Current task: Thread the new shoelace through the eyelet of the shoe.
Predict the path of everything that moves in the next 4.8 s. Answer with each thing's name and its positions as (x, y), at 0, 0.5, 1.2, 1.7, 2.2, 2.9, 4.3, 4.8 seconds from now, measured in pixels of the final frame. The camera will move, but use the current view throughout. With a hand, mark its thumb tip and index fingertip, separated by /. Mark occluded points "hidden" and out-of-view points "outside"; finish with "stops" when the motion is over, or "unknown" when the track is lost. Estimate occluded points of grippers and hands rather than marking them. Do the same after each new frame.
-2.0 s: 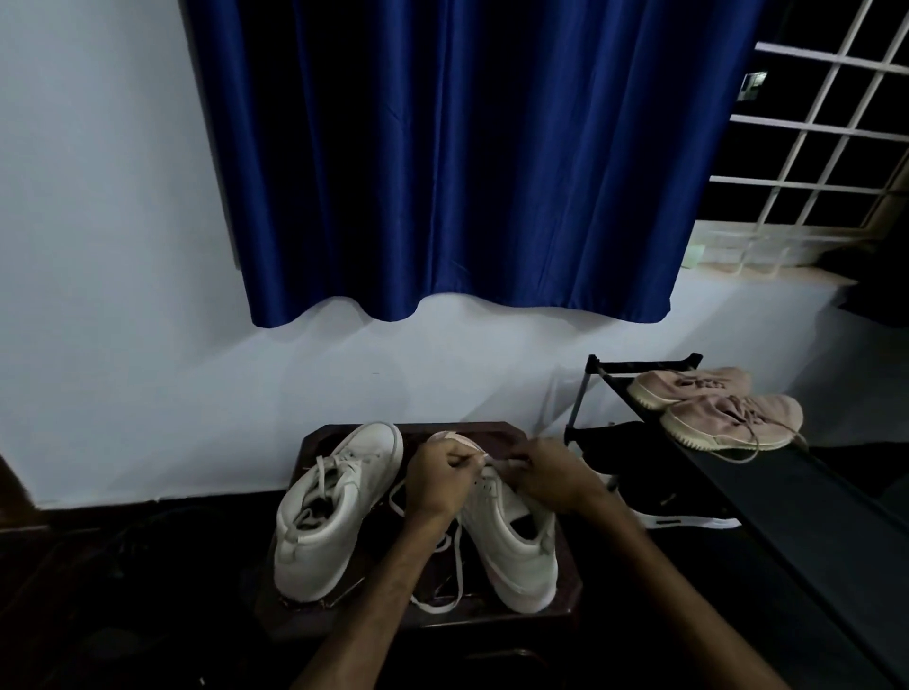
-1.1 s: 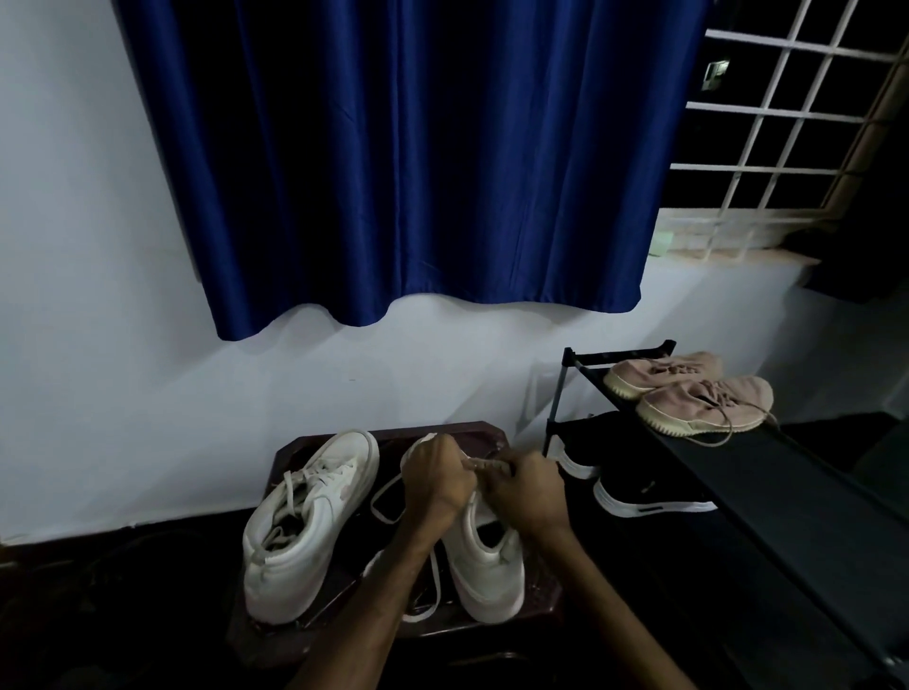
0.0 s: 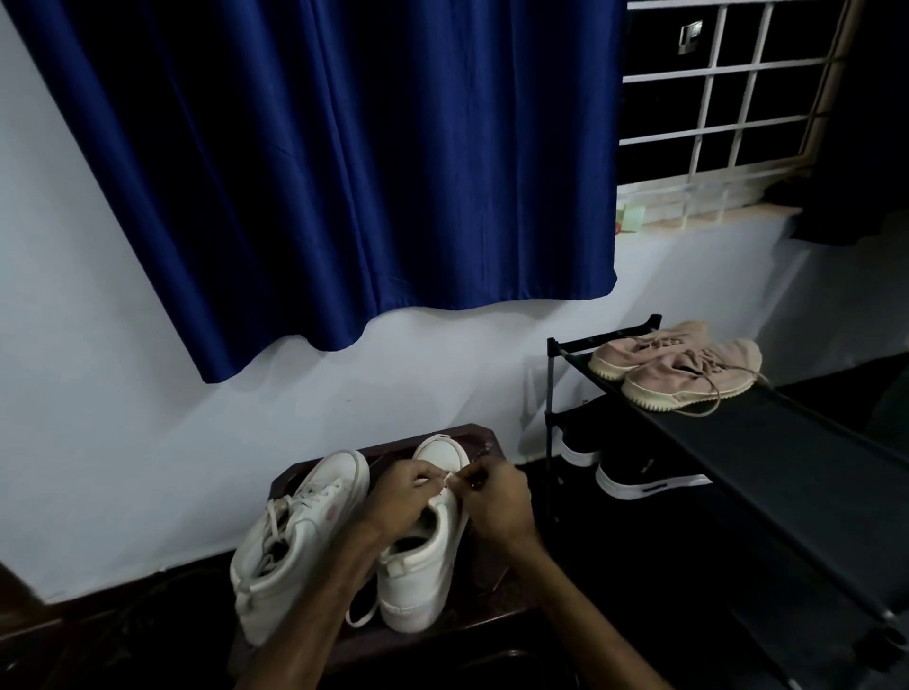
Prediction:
white shoelace: (446, 481) (446, 484) (459, 488) (482, 502) (515, 528) (510, 535) (499, 520) (430, 484)
left hand: (446, 483)/(451, 486) (450, 491)/(457, 480) (460, 499)/(458, 481) (451, 497)/(455, 478) (453, 497)/(455, 480) (455, 494)/(455, 479) (457, 501)/(460, 484) (406, 482)/(402, 491)
right hand: (448, 479)/(456, 484) (460, 491)/(458, 487) (458, 481)/(470, 500) (493, 507)/(508, 513) (571, 562)/(585, 560) (475, 501)/(507, 514) (492, 507)/(496, 514) (453, 483)/(462, 497)

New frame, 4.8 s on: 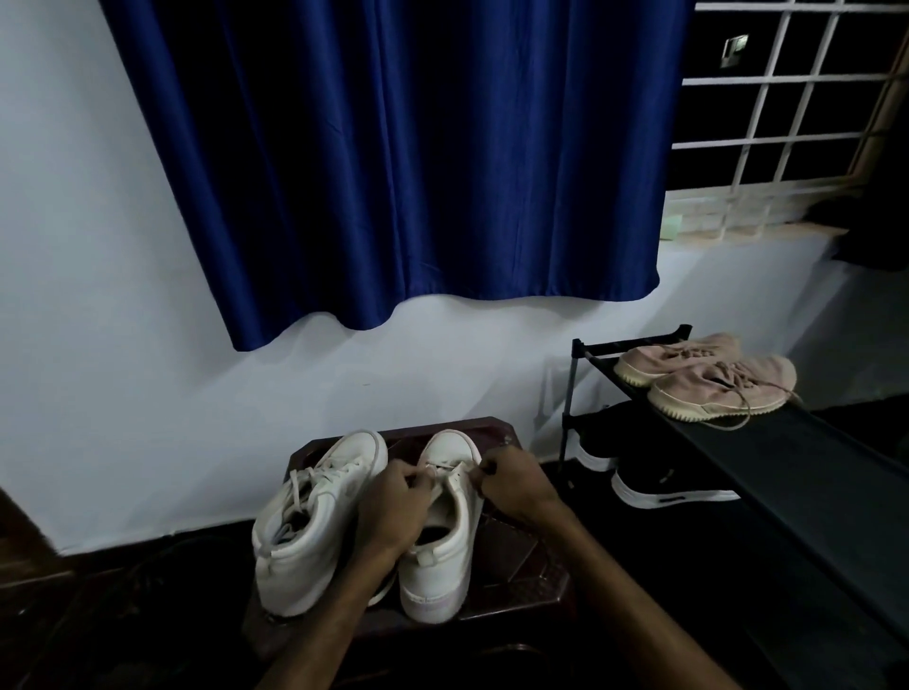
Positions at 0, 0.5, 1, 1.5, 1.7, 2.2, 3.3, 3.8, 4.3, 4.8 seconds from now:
white sneaker: (443, 529) (459, 517) (433, 517) (433, 517) (433, 517) (433, 517) (433, 517) (433, 517) (426, 508) (421, 516)
white shoelace: (452, 469) (442, 464) (466, 396) (473, 296) (474, 283) (473, 275) (495, 427) (502, 463) (503, 484) (403, 476)
left hand: (429, 464)/(423, 474) (399, 471)/(422, 485) (374, 351)/(379, 347) (397, 181)/(409, 204) (433, 164)/(455, 201) (398, 257)/(416, 277) (463, 405)/(457, 386) (460, 439)/(410, 440) (420, 474)/(416, 495) (397, 486)/(400, 500)
right hand: (474, 471)/(482, 486) (479, 451)/(486, 463) (485, 271)/(471, 266) (445, 140)/(432, 82) (446, 144)/(435, 89) (471, 224)/(450, 191) (467, 403)/(469, 410) (462, 389)/(466, 399) (449, 449)/(444, 456) (413, 463)/(423, 463)

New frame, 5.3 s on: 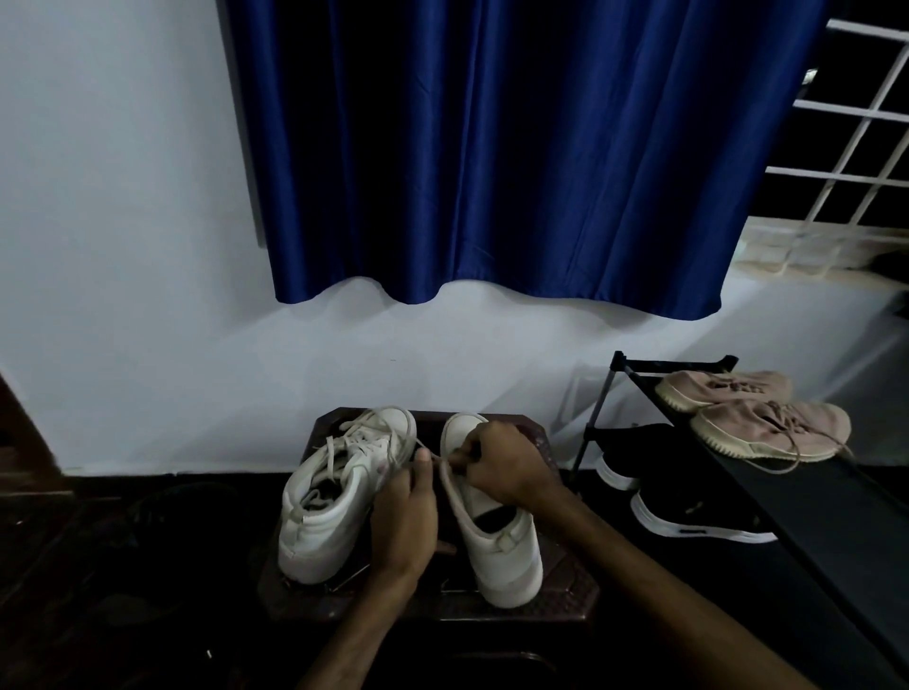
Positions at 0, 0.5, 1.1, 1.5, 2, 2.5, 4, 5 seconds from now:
white sneaker: (491, 518) (486, 518) (470, 514) (472, 518) (477, 518) (483, 515) (490, 515) (500, 518)
white shoelace: (440, 460) (456, 461) (458, 473) (465, 465) (434, 461) (453, 469) (450, 486) (428, 446)
left hand: (431, 447)/(449, 466) (454, 465)/(452, 477) (457, 476)/(453, 485) (472, 458)/(464, 472) (404, 452)/(423, 455) (449, 462)/(445, 492) (436, 492)/(428, 518) (432, 532)/(424, 524)
right hand: (457, 458)/(460, 466) (482, 462)/(480, 478) (481, 480)/(474, 460) (478, 481)/(473, 459) (479, 483)/(488, 461) (483, 485)/(495, 470) (484, 481)/(495, 467) (427, 387)/(442, 390)

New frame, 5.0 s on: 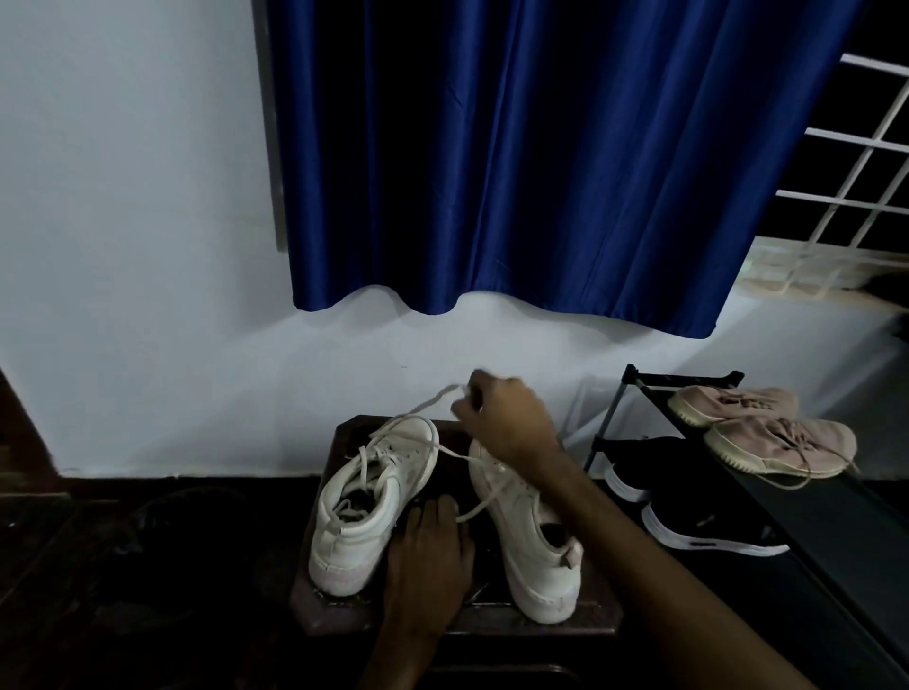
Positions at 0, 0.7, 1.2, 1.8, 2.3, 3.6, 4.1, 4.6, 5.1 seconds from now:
white sneaker: (528, 535) (528, 535) (528, 535) (528, 535) (536, 530) (502, 531) (519, 541) stops
white shoelace: (462, 458) (463, 517) (475, 511) (478, 508) (534, 464) (542, 481) (574, 515) (565, 512) (557, 518)
left hand: (462, 544)/(453, 536) (497, 388)/(506, 412) (534, 459)/(530, 457) (531, 435)/(533, 440) (537, 455)/(533, 472) (549, 464)/(531, 471) (546, 498)/(542, 490) (559, 505)/(547, 491) (558, 506)/(544, 486)
right hand: (461, 400)/(475, 402) (508, 400)/(503, 391) (539, 461)/(540, 447) (530, 436)/(543, 419) (551, 471)/(554, 481) (550, 493)/(548, 497) (615, 550)/(602, 549) (570, 531)/(577, 552) (564, 503)/(568, 520)

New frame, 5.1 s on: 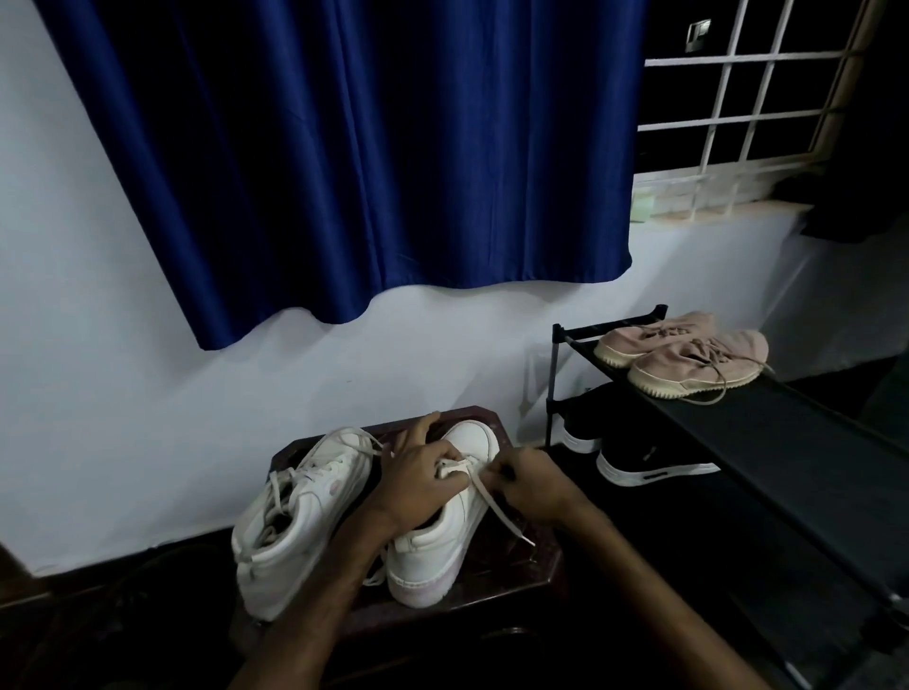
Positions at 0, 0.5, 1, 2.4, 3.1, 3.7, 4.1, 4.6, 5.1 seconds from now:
white shoelace: (483, 489) (500, 506) (520, 513) (484, 489) (443, 462) (450, 444) (469, 382) (459, 396) (450, 454)
left hand: (462, 479)/(464, 463) (465, 481)/(466, 464) (468, 484)/(462, 460) (439, 451)/(413, 416) (424, 465)/(410, 461) (406, 446)/(400, 461) (468, 365)/(473, 357) (390, 401)/(401, 415) (434, 383)/(427, 369)
right hand: (487, 473)/(494, 489) (517, 534)/(528, 536) (498, 502)/(509, 506) (506, 503)/(505, 495) (453, 467)/(474, 500) (462, 399)/(455, 419) (456, 287)/(428, 276) (535, 371)/(510, 371) (437, 385)/(420, 402)

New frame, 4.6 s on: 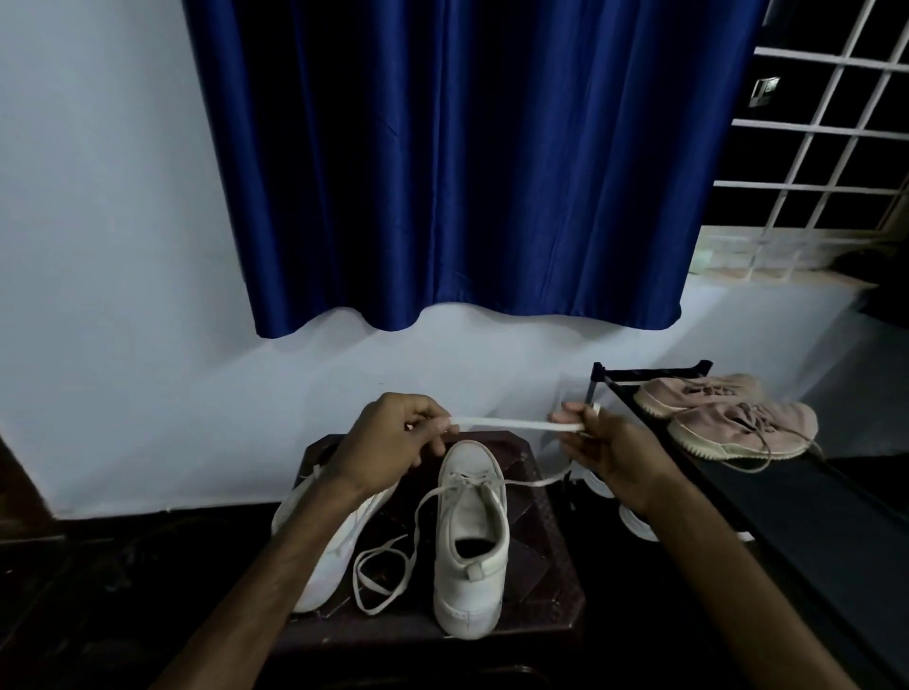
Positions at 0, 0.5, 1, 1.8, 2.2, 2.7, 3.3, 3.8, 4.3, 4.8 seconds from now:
white sneaker: (470, 538) (470, 538) (470, 538) (471, 539) (474, 544) (489, 547) (485, 541) stops
white shoelace: (511, 424) (500, 482) (540, 505) (452, 482) (451, 484) (470, 493) (457, 491) (423, 534) (448, 537) (396, 485)
left hand: (447, 418)/(456, 434) (494, 409)/(488, 394) (492, 482)/(457, 467) (445, 482)/(443, 504) (448, 471)/(443, 506) (463, 496)/(457, 504) (465, 493)/(464, 493) (377, 483)/(376, 515) (437, 563)/(422, 584) (246, 439)/(259, 447)
right hand: (586, 412)/(561, 407) (496, 411)/(476, 424) (520, 426)/(517, 430) (465, 474)/(468, 487) (459, 477)/(468, 480) (458, 507)/(471, 503) (480, 523)/(469, 496) (478, 524)/(473, 494) (480, 524)/(497, 452) (474, 505)/(527, 481)

